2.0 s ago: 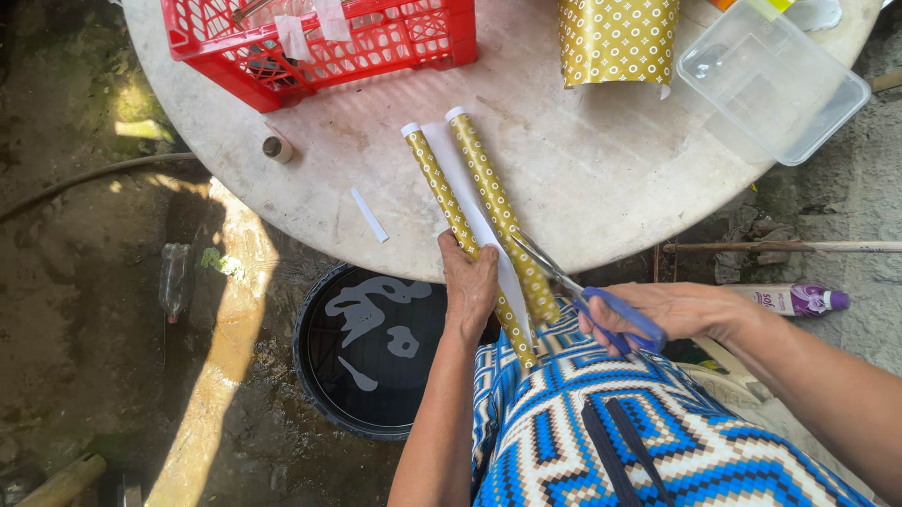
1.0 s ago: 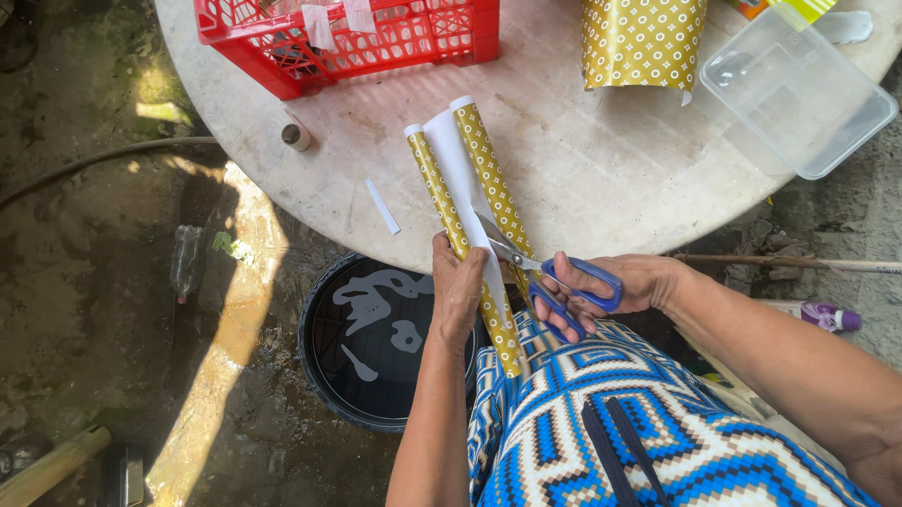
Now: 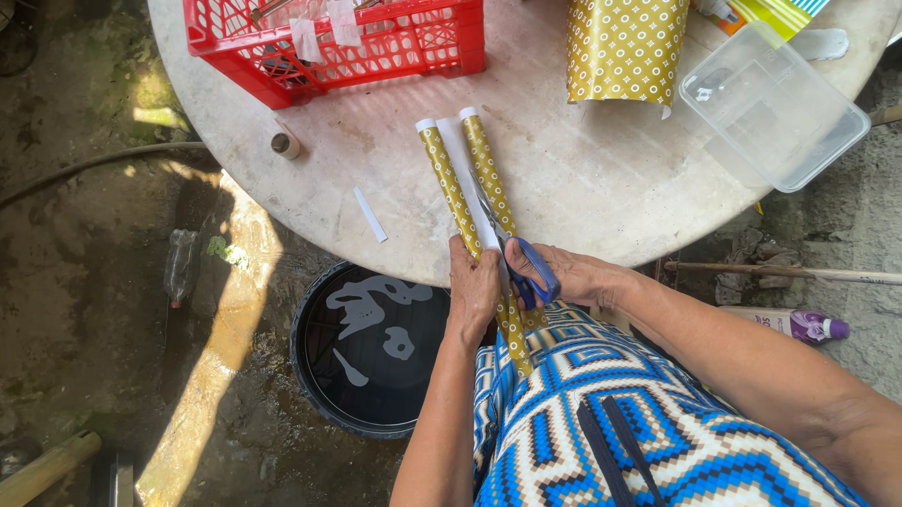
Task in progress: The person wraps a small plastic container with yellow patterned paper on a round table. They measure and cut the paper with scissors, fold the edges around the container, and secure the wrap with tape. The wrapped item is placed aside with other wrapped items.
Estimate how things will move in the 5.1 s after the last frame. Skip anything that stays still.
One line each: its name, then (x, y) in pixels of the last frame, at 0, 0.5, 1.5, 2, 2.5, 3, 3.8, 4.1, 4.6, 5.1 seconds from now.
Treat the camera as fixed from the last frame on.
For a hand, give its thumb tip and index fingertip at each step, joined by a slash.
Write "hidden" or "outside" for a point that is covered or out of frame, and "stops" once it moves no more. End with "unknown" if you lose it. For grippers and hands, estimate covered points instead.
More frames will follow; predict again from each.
blue-handled scissors: (509, 249) (507, 237) (492, 191) (506, 160) (646, 207) (652, 193) stops
yellow patterned wrapping paper piece: (474, 246) (475, 252) (472, 234) (463, 241) (364, 186) (359, 194) stops
yellow patterned wrapping paper piece: (496, 207) (505, 211) (500, 203) (501, 216) (501, 216) (535, 201) (539, 187) (557, 188) (591, 191) (564, 212)
clear rectangular plastic container: (774, 107) (774, 107) (774, 107) (774, 107) (774, 107) (774, 107) (774, 107) (759, 106) (733, 189) (548, 234)
left hand: (489, 245)/(480, 239) (484, 237)/(479, 241) (483, 221)/(482, 229) (470, 224)/(456, 223) (394, 180)/(366, 163) (515, 208)/(488, 206) (506, 198)/(493, 205) (514, 197)/(498, 204) (542, 201)/(525, 206) (540, 221)/(517, 202)
right hand: (517, 246)/(508, 286) (511, 226)/(505, 274) (498, 189)/(482, 225) (500, 175)/(499, 196) (645, 235)/(671, 209) (640, 223)/(651, 194) (707, 145)/(748, 110) (816, 95)/(835, 94) (679, 193)/(648, 202) (576, 226)/(550, 224)

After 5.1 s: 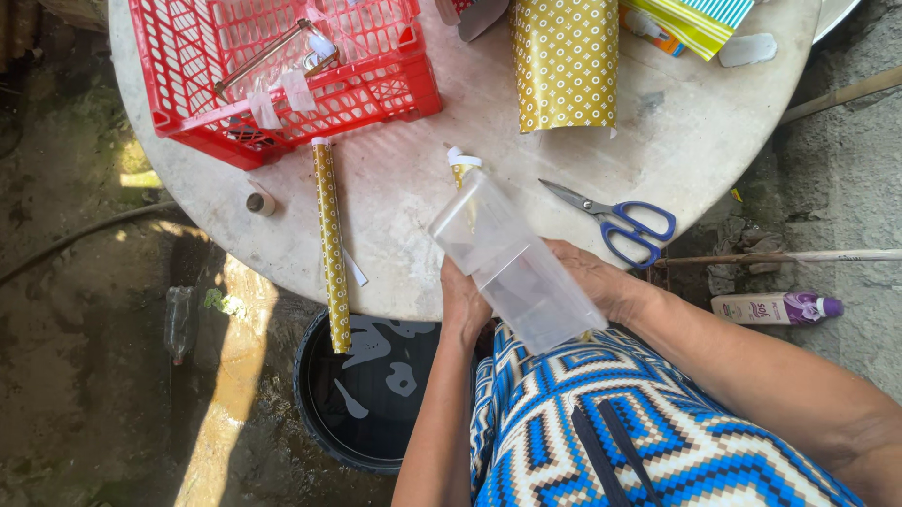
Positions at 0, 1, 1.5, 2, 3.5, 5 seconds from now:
yellow patterned wrapping paper piece: (507, 253) (449, 266) (458, 258) (462, 262) (429, 270) (453, 261)
clear rectangular plastic container: (516, 262) (479, 257) stops
strip of whitish tape: (297, 90) (297, 90) (297, 90) (297, 90) (309, 93) (494, 306)
left hand: (502, 254)/(479, 237) (434, 287)/(432, 265) (446, 308)/(455, 285) (465, 325)/(469, 308) (458, 309)/(466, 300) (471, 304)/(471, 299)
right hand: (537, 255)/(515, 253) (512, 227)/(521, 214) (515, 223)/(517, 206) (505, 227)/(503, 206) (300, 84)/(312, 79) (490, 304)/(499, 295)

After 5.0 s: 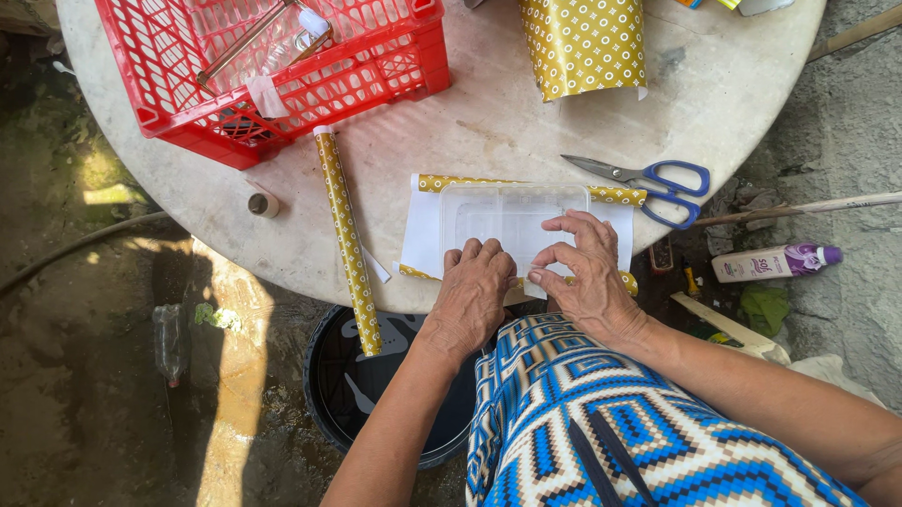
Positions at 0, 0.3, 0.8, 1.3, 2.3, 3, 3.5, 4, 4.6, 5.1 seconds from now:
yellow patterned wrapping paper piece: (519, 235) (518, 234) (518, 235) (522, 240) (520, 215) (525, 220) (519, 223) (508, 233) (493, 230) (492, 223)
clear rectangular plastic container: (514, 232) (514, 232) (516, 234) (518, 238) (517, 219) (518, 214) (519, 218) (519, 218) (488, 221) (480, 219)
left hand: (513, 285)/(511, 279) (513, 282)/(510, 278) (514, 282)/(512, 277) (515, 285)/(511, 282) (522, 277)/(518, 274) (519, 261)/(513, 242) (525, 177)/(524, 163) (504, 180)/(494, 179) (439, 217)/(457, 184) (447, 218)/(454, 196)
right hand: (532, 282)/(540, 272) (536, 262)/(554, 227) (542, 293)/(539, 246) (620, 225)/(607, 180) (562, 152)/(539, 135) (567, 156)/(564, 148) (562, 162)/(541, 154) (542, 167)/(525, 165) (552, 167)/(522, 160) (552, 174)/(533, 166)

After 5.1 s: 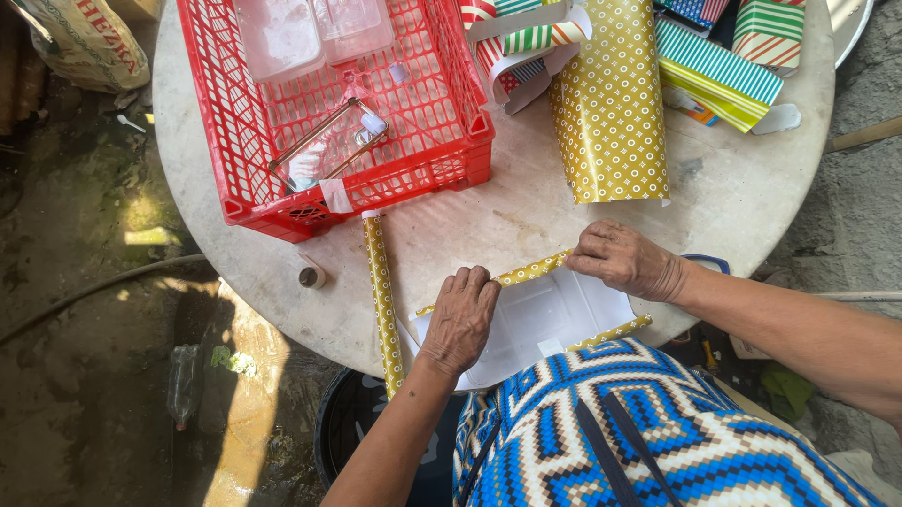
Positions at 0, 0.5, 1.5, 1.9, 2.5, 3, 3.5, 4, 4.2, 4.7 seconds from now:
yellow patterned wrapping paper piece: (530, 313) (531, 317) (523, 328) (529, 325) (525, 323) (523, 323) (531, 319) (513, 232) (532, 221) (550, 207)
strip of whitish tape: (335, 196) (335, 196) (330, 179) (506, 268) (510, 296) (510, 295) (511, 297) hidden hidden hidden
left hand: (487, 306)/(495, 286) (483, 313)/(494, 291) (484, 315)/(497, 293) (483, 315)/(498, 293) (487, 314)/(499, 295) (503, 306)/(497, 297) (494, 315)/(495, 294) (557, 343)/(539, 308) (533, 278)/(518, 248) (528, 257)/(501, 224)
right hand: (587, 269)/(569, 261) (448, 247)/(441, 236) (335, 181)/(341, 179) (510, 268)/(502, 259) (534, 307)/(513, 295) (525, 303)/(509, 281) (537, 306)/(542, 279) (575, 272)/(558, 192) (591, 245)/(584, 209) (627, 279)/(645, 180)

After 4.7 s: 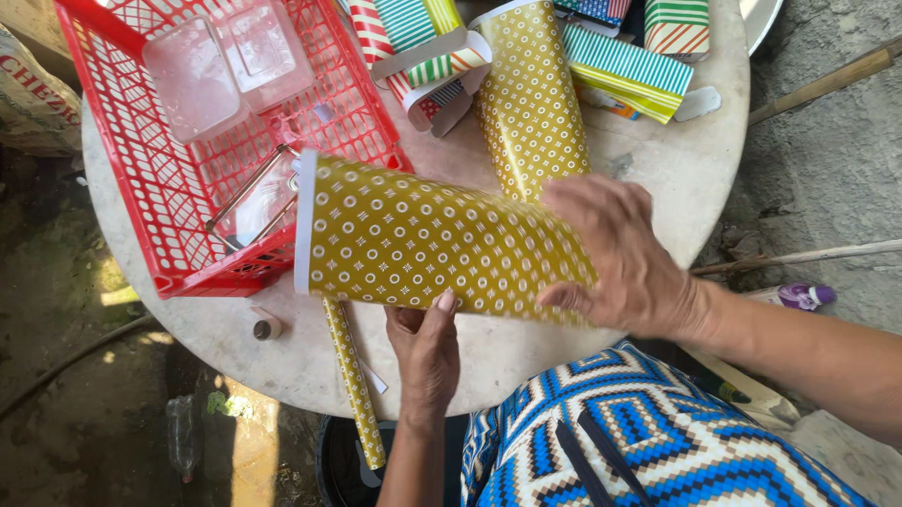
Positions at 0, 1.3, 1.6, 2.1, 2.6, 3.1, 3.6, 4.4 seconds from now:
yellow patterned wrapping paper piece: (458, 245) (666, 59) (649, 65) (680, 66) (751, 232) (701, 200) (700, 204) (657, 211)
yellow patterned wrapped package: (528, 99) (528, 99) (541, 120) (544, 120) (552, 113) (552, 113) (552, 113) (513, 133)
left hand: (447, 297)/(421, 264) (585, 215)/(569, 207) (592, 217)/(576, 212) (607, 218)/(591, 212) (716, 254)/(687, 260) (690, 198)/(642, 201) (687, 218)/(638, 202) (486, 190)/(461, 195)
right hand: (541, 307)/(539, 209) (705, 48)/(706, 55) (695, 49)/(690, 62) (746, 47)/(715, 49) (799, 182)/(750, 159) (743, 146)/(710, 137) (734, 153)/(705, 144) (679, 168)/(657, 153)

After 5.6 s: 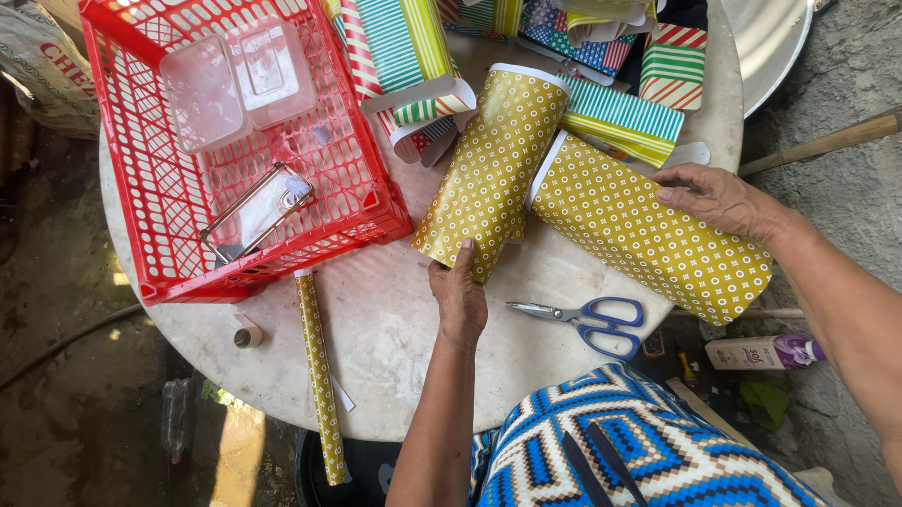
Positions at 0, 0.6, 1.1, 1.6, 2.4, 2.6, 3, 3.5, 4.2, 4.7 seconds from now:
yellow patterned wrapping paper piece: (320, 377) (320, 377) (320, 377) (320, 377) (312, 359) (316, 362) (319, 364) (311, 369) (329, 424) (463, 328)
yellow patterned wrapping paper piece: (650, 230) (659, 231) (648, 210) stops
small clear lidded plastic container: (271, 72) (271, 72) (271, 72) (271, 72) (274, 89) (274, 90) (271, 88) (249, 79) (410, 359) (399, 368)
left hand: (463, 242)/(451, 236) (429, 279)/(409, 273) (244, 270)/(250, 285) (351, 340)/(338, 334) (328, 364)/(303, 355) (328, 364)/(308, 354) (328, 365)/(311, 356) (315, 364)/(302, 353) (317, 399)/(325, 389) (478, 325)/(448, 333)
right hand: (659, 197)/(652, 182) (528, 265)/(533, 222) (539, 277)/(550, 282) (317, 181)/(318, 162) (286, 106)/(308, 110) (285, 105)/(316, 105) (272, 106)/(316, 97) (244, 67)/(276, 56) (453, 366)/(463, 324) (488, 341)/(492, 323)

